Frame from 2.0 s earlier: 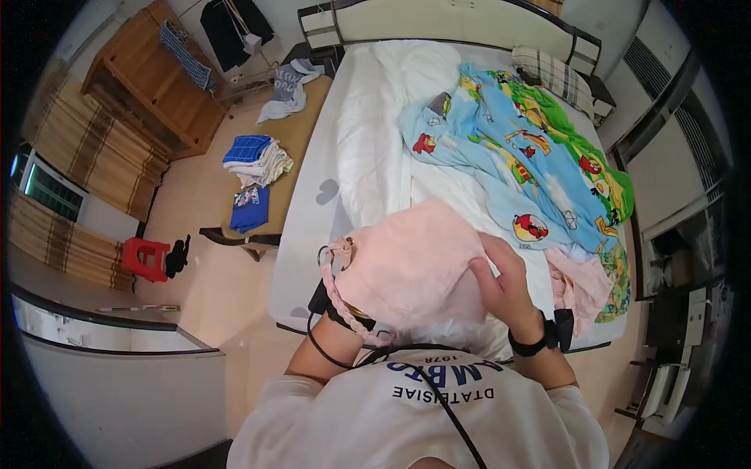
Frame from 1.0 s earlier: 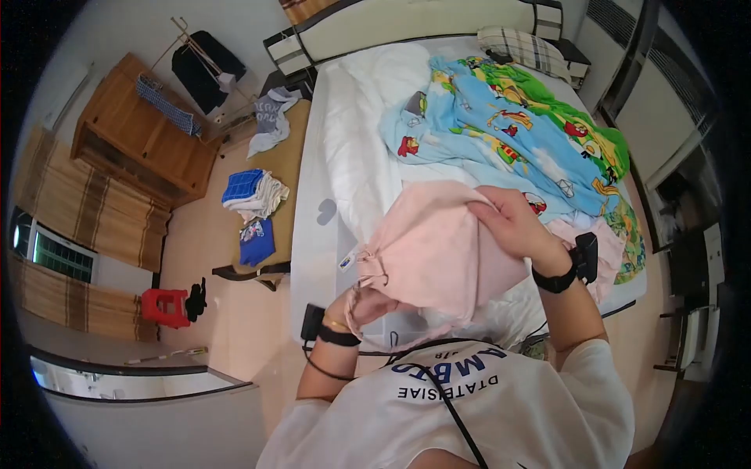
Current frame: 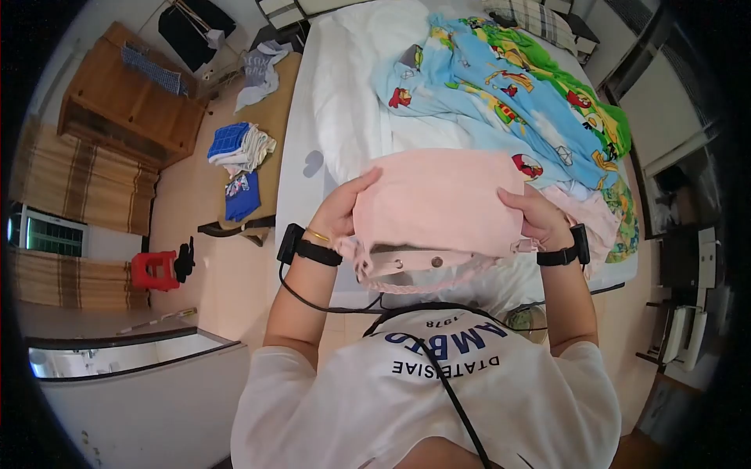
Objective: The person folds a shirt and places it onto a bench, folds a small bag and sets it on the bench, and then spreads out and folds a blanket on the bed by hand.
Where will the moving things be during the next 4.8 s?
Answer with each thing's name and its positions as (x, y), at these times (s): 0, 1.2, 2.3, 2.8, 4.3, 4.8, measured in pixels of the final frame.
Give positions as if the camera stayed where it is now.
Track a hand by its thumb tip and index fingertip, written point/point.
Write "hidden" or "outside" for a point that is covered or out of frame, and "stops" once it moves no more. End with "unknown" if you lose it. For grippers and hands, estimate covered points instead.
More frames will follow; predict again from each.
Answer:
small pink bag with braided strap: (438, 211) (423, 274) (428, 278) (427, 275) (367, 218) (265, 201)
left hand: (375, 174)/(393, 174) (362, 243)/(381, 247) (420, 303)/(423, 292) (419, 296)/(417, 287) (349, 226)/(359, 231) (236, 204)/(237, 200)
right hand: (502, 192)/(489, 178) (461, 270)/(455, 266) (448, 292)/(452, 292) (442, 292)/(444, 291) (369, 249)/(362, 229) (372, 242)/(366, 226)

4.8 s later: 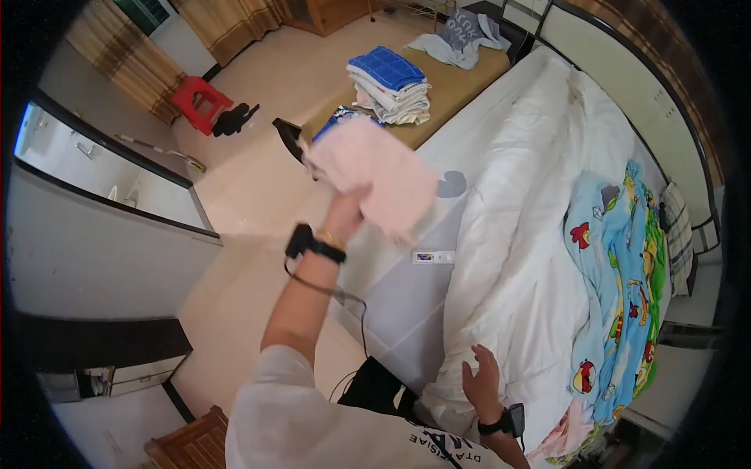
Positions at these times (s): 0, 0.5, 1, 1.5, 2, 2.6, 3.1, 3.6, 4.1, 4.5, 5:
small pink bag with braided strap: (375, 174) (345, 127) stops
white remote control: (433, 257) (433, 257) (435, 251) (399, 245) (380, 258) (373, 259) stops
blue and green cartoon blanket: (616, 287) (616, 287) (616, 287) (616, 287) (616, 287) (623, 305) (613, 341) (604, 333) (587, 289) (608, 335) (600, 339)
left hand: (370, 186)/(370, 174) (409, 232)/(406, 223) (417, 271)/(419, 253) (396, 263)/(390, 255) (414, 290)/(404, 264) (451, 374)/(474, 360) (589, 454)/(605, 427) (532, 447)/(538, 429) outside (460, 432)/(482, 390) (528, 421)/(547, 400)
right hand: (466, 365)/(475, 348) (453, 365)/(458, 353) (467, 372)/(471, 365) (485, 388)/(487, 383) (571, 410)/(577, 411) (627, 399)/(625, 400) outside (564, 442)/(556, 439) (608, 412)/(610, 400) unknown

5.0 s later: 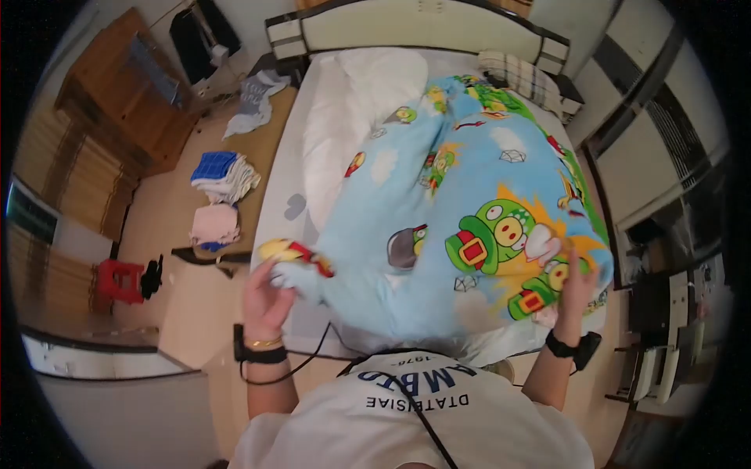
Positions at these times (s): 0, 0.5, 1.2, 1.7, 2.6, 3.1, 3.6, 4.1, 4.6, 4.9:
blue and green cartoon blanket: (469, 199) (476, 202) (475, 183) (473, 191) (465, 192) (467, 190) (469, 194) (469, 195) (463, 196) (462, 203)
left hand: (275, 261)/(287, 247) (385, 251)/(397, 234) (406, 310)/(389, 276) (371, 308)/(374, 275) (381, 307)/(385, 280) (390, 311)/(393, 291) (373, 273)/(374, 275) (236, 254)/(248, 244) (158, 276)/(165, 260) (110, 261)/(117, 241)
right hand: (575, 255)/(583, 249) (407, 306)/(412, 276) (449, 251)/(439, 243) (419, 302)/(419, 296) (425, 303)/(428, 286) (436, 276)/(438, 266) (416, 289)/(411, 267) (417, 298)/(423, 283) (528, 251)/(530, 250) (493, 280)/(497, 280)

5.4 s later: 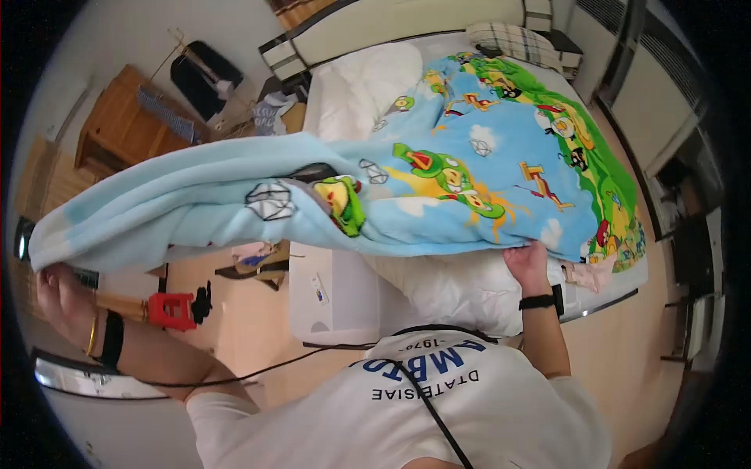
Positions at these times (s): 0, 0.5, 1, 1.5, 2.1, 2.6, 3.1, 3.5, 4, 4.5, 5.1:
blue and green cartoon blanket: (469, 170) (463, 156) (447, 161) (476, 151) (528, 162) (547, 164) (560, 159) (488, 149) (426, 198) (424, 199) (444, 187)
left hand: (54, 262)/(54, 249) (100, 257)/(103, 250) (148, 269)/(155, 264) (413, 261)/(405, 224) (454, 254)/(464, 240) (408, 278)/(404, 244) (293, 265)/(281, 248) (344, 275)/(348, 270) (378, 316)/(386, 305) (389, 327)/(398, 316) (264, 268)/(263, 255)
right hand: (529, 228)/(519, 224) (663, 217)/(653, 214) (645, 185)/(636, 188) (412, 228)/(428, 234) (539, 270)/(538, 262) (567, 196)/(559, 187) (650, 186)/(646, 177) (539, 134)/(542, 113) (489, 271)/(492, 259) (430, 257)/(428, 245) unknown

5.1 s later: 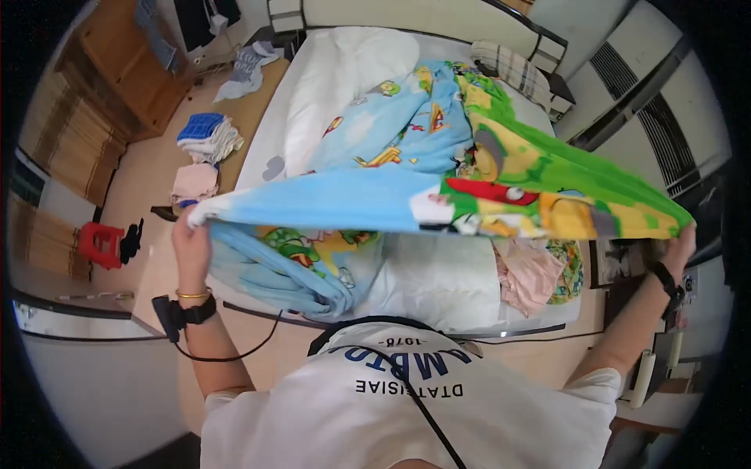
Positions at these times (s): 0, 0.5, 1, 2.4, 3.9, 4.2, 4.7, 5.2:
blue and green cartoon blanket: (417, 182) (466, 193) (452, 205) (421, 203) (409, 209) (425, 192) (324, 225) (308, 216)
left hand: (204, 218)/(207, 204) (156, 238)/(159, 227) (182, 288)/(160, 264) (224, 311)/(219, 299) unknown
right hand: (690, 222)/(681, 211) (674, 318)/(671, 312) (645, 292)/(635, 287) (455, 193)/(455, 180) (637, 86)/(620, 84) (657, 72)/(639, 78) (314, 146)/(325, 144) (305, 222)/(296, 221)

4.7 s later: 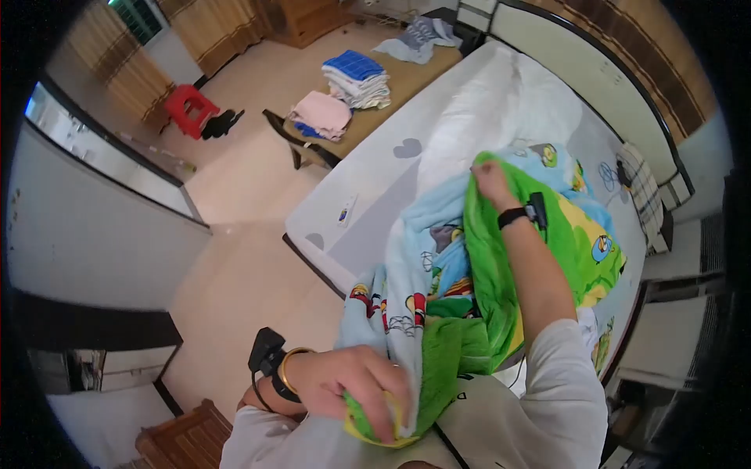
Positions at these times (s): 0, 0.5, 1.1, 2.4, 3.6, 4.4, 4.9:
blue and green cartoon blanket: (475, 270) (446, 236) (481, 201) (555, 316) (558, 331) (496, 321) (507, 330)
left hand: (362, 431)/(384, 442) (179, 377)/(179, 380) (163, 230)/(157, 211) (140, 201)/(94, 113) (198, 233)/(203, 221) (148, 406)/(171, 401) (133, 416)/(176, 413)
right hand: (476, 168)/(484, 171) (416, 221)/(407, 214) (622, 182)/(627, 170) (504, 306)/(517, 281) (612, 354)/(621, 350) (543, 319)/(547, 300) (536, 307)/(532, 298)

